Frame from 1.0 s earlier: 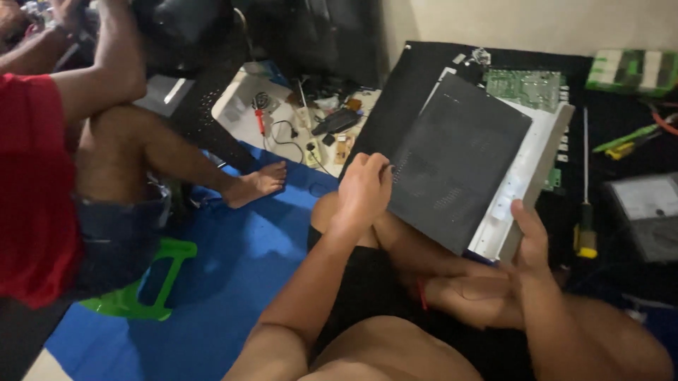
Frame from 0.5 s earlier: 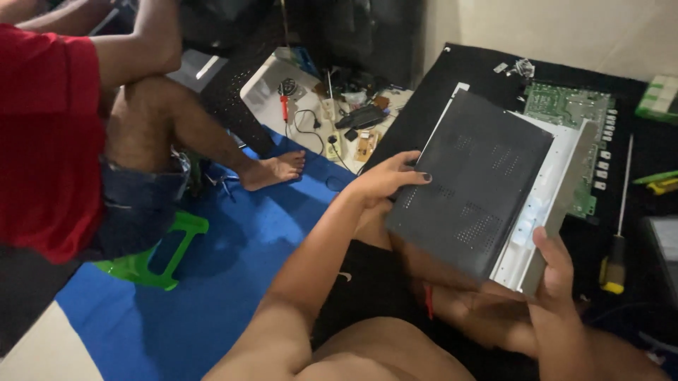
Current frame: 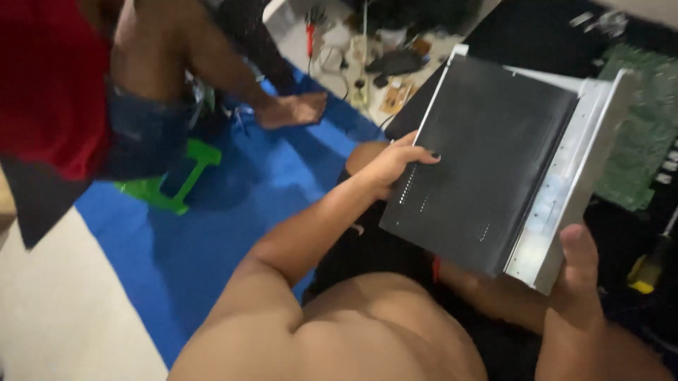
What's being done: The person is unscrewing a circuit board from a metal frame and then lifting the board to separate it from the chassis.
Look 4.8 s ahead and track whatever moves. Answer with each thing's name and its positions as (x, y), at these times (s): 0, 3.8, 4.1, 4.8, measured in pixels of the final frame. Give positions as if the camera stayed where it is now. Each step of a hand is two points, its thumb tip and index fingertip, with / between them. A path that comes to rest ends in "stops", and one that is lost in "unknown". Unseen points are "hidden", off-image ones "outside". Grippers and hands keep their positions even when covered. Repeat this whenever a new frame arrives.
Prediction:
green circuit board: (636, 132) (636, 132) (636, 132) (635, 113)
right hand: (577, 232)/(546, 192) outside (634, 180)/(674, 178) (620, 195)/(666, 178)

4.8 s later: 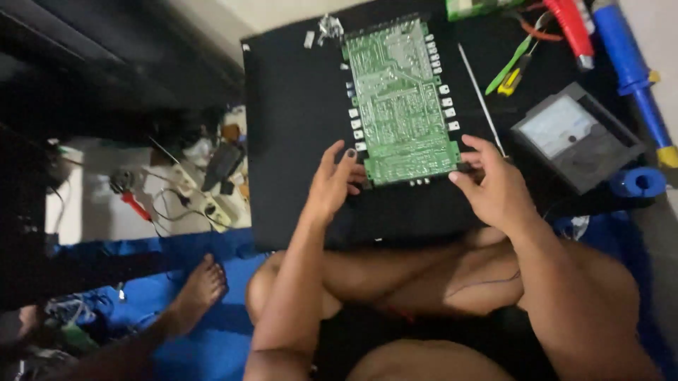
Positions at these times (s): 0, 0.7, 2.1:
green circuit board: (400, 104) (389, 130) (368, 106)
long screwdriver with yellow and black handle: (486, 114) (486, 114) (532, 152)
left hand: (348, 152)/(339, 145) (342, 192)/(331, 162) (340, 178)/(325, 158)
right hand: (453, 180)/(465, 142) (447, 193)/(455, 152) (581, 178)/(578, 165)

